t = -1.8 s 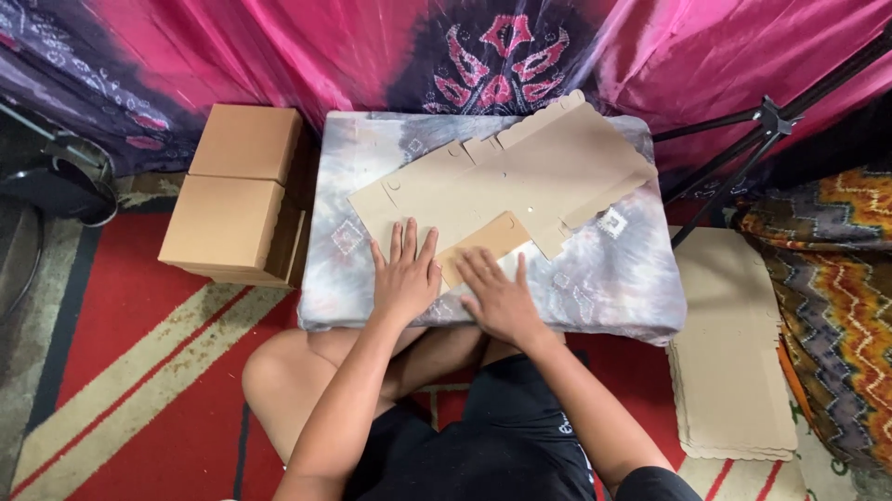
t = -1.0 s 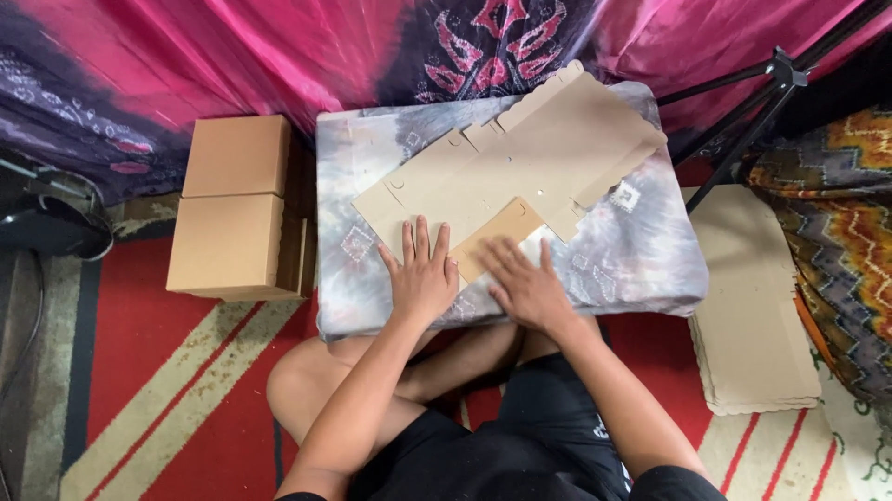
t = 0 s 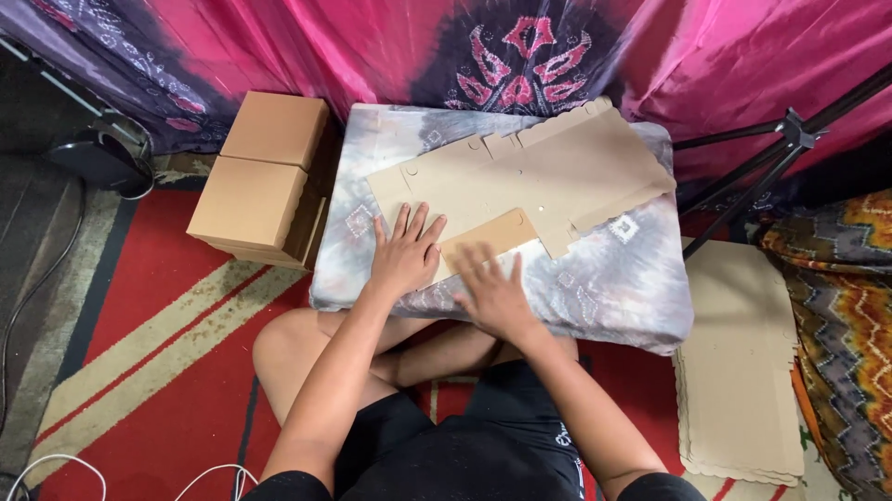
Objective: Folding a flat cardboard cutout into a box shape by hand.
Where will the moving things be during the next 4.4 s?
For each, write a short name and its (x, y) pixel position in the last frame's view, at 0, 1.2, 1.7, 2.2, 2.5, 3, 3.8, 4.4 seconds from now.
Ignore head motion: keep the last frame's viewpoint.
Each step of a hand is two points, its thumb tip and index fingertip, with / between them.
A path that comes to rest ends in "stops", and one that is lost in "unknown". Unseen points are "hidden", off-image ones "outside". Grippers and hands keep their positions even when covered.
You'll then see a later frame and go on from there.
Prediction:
left hand: (434, 248)/(444, 219) (435, 232)/(442, 207) (438, 235)/(442, 206) (498, 265)/(500, 232) (472, 280)/(469, 246) (510, 259)/(512, 228) (471, 287)/(474, 255) (449, 237)/(458, 213)
right hand: (451, 295)/(452, 256) (472, 262)/(479, 231) (485, 257)/(486, 225) (521, 242)/(520, 212) (523, 239)/(522, 210) (529, 237)/(524, 212) (540, 240)/(530, 212) (525, 241)/(528, 212)

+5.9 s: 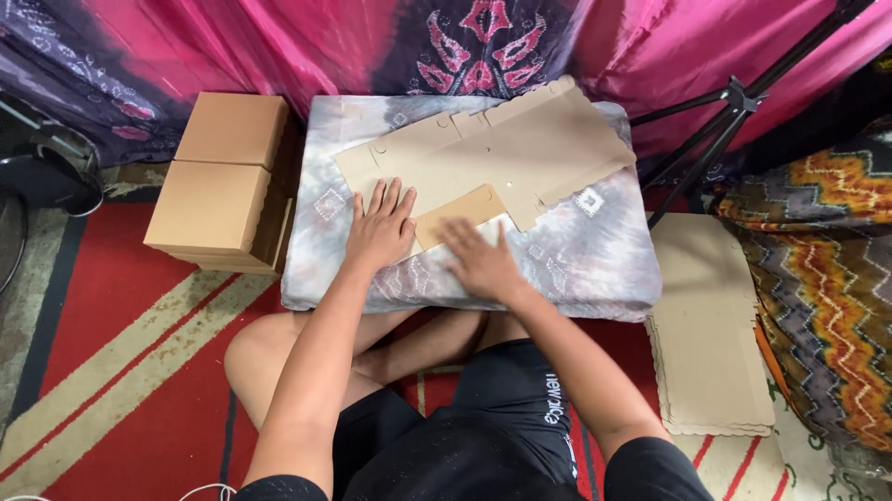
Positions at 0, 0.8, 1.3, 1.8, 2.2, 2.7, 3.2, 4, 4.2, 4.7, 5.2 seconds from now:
left hand: (412, 222)/(415, 192) (415, 221)/(416, 191) (415, 221)/(415, 191) (415, 220)/(416, 190) (414, 221)/(415, 191) (414, 220)/(415, 192) (489, 241)/(487, 209) (502, 234)/(501, 205) (467, 260)/(468, 228) (420, 267)/(421, 236) (419, 268)/(417, 235)
right hand: (441, 263)/(438, 230) (459, 237)/(470, 205) (455, 241)/(465, 210) (459, 238)/(475, 204) (481, 226)/(486, 196) (461, 242)/(462, 212) (504, 220)/(499, 193) (511, 216)/(505, 196) (510, 219)/(505, 198) (436, 265)/(431, 229) (435, 255)/(441, 219)

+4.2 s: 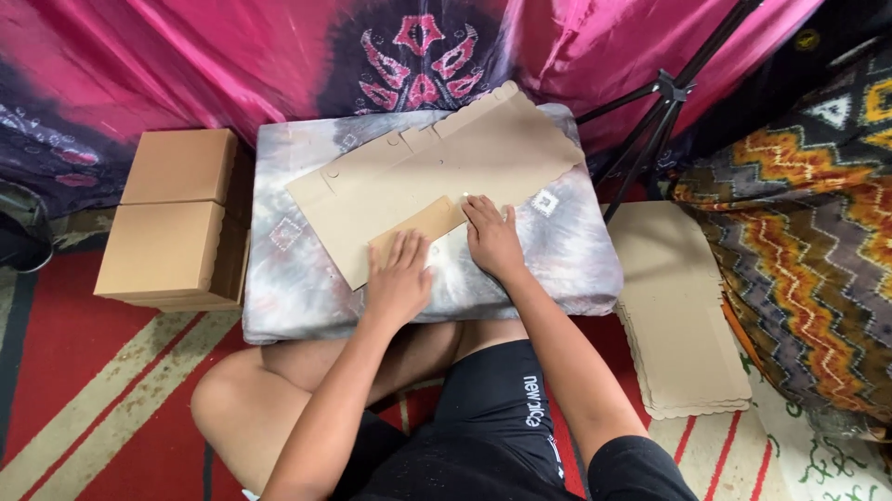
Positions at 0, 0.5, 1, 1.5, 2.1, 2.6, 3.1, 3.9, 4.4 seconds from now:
left hand: (428, 272)/(427, 240) (381, 285)/(379, 253) stops
right hand: (469, 226)/(462, 206) (398, 281)/(390, 245) (396, 271)/(399, 234) (404, 267)/(409, 231) (393, 292)/(393, 253) (391, 284)/(391, 247) (390, 284)/(392, 244) (438, 238)/(443, 208) (462, 226)/(465, 196)

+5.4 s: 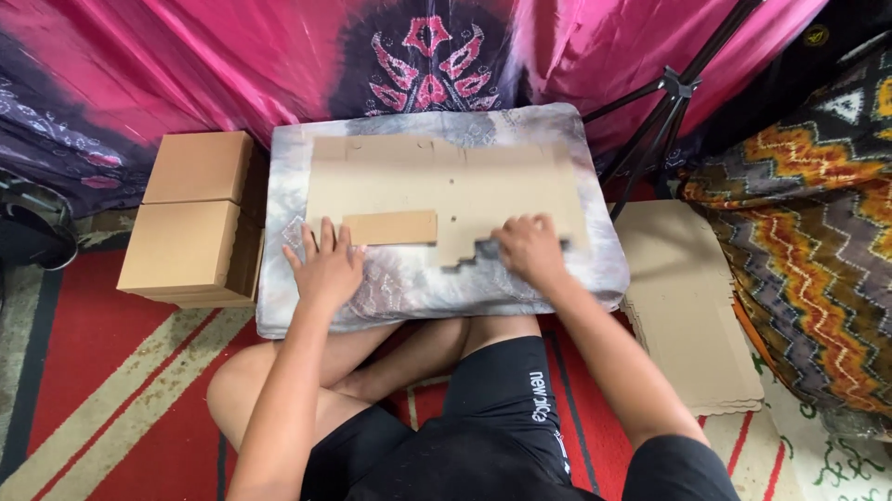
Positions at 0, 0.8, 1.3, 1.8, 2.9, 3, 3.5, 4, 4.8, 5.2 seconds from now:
flat die-cut cardboard box blank: (443, 196) (442, 214) (440, 212) (439, 211) (441, 212) (441, 213) (442, 212) (442, 214) (461, 192) (464, 191)
left hand: (360, 250)/(343, 230) (406, 257)/(394, 228) (399, 261)/(397, 232) (398, 256)/(390, 226) (430, 276)/(430, 244) (406, 257)/(402, 230) (396, 251)/(393, 224) (364, 246)/(357, 218) (384, 268)/(381, 243) (394, 278)/(396, 260)
right hand: (502, 244)/(497, 238) (473, 250)/(471, 221) (472, 250)/(469, 220) (473, 250)/(470, 221) (474, 252)/(471, 222) (474, 251)/(472, 222) (474, 267)/(470, 237) (500, 297)/(497, 267) (564, 199)/(562, 200) (450, 280)/(445, 248)

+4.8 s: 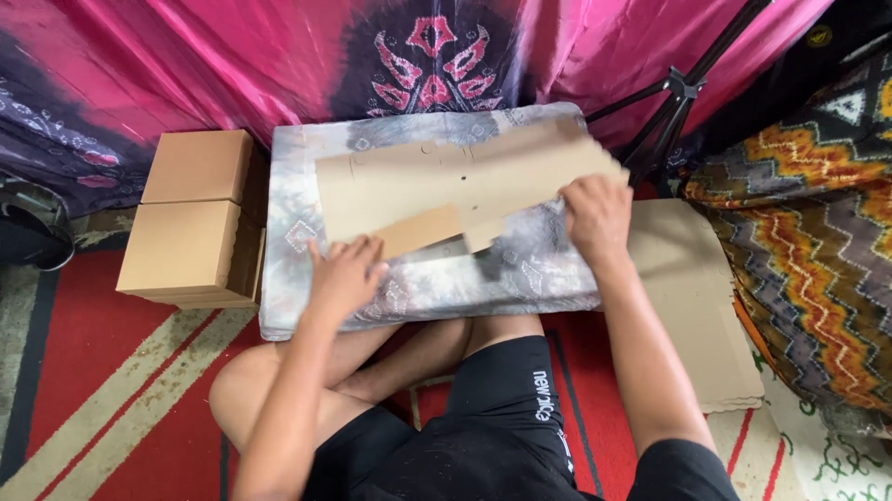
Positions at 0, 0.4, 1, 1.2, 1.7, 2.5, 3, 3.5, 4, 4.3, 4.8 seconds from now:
left hand: (386, 268)/(382, 242) (395, 277)/(397, 260) (389, 273)/(384, 246) (383, 268)/(382, 243) (383, 267)/(373, 240) (382, 269)/(373, 241) (384, 272)/(373, 243) (394, 288)/(376, 259) (412, 313)/(393, 279) (400, 298)/(379, 266) (413, 311)/(392, 276)
right hand: (567, 197)/(564, 198) (451, 279)/(447, 246) (430, 276)/(442, 234) (400, 307)/(397, 265) (401, 310)/(398, 269) (452, 259)/(460, 224) (435, 261)/(441, 226) (407, 300)/(396, 266) (410, 277)/(395, 248) (408, 297)/(393, 267) (425, 276)/(416, 245)

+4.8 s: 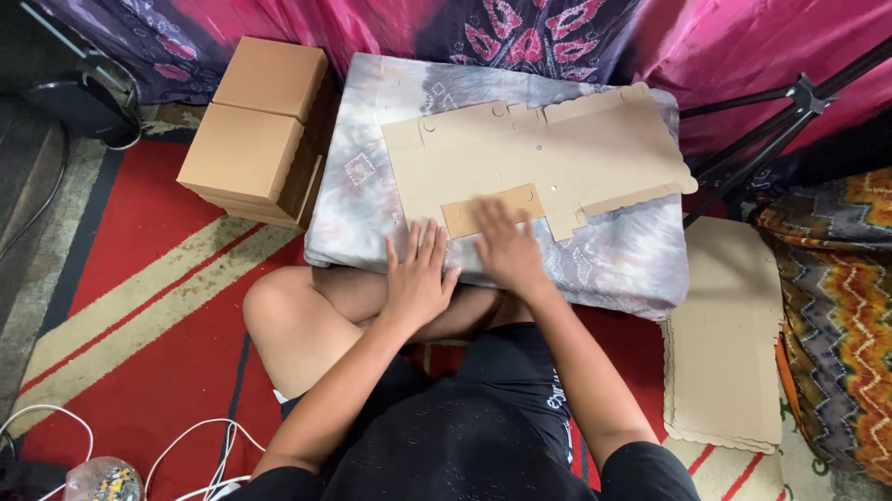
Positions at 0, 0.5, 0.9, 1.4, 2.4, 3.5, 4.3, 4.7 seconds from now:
left hand: (457, 270)/(445, 231) (453, 266)/(449, 233) (449, 262)/(442, 228) (451, 255)/(440, 222) (459, 271)/(443, 230) (451, 252)/(435, 218) stops
right hand: (475, 239)/(474, 206) (507, 226)/(515, 194) (514, 224)/(520, 194) (488, 230)/(504, 195) (452, 255)/(443, 221) (455, 258)/(455, 217) (486, 244)/(488, 209) (490, 239)/(496, 205)

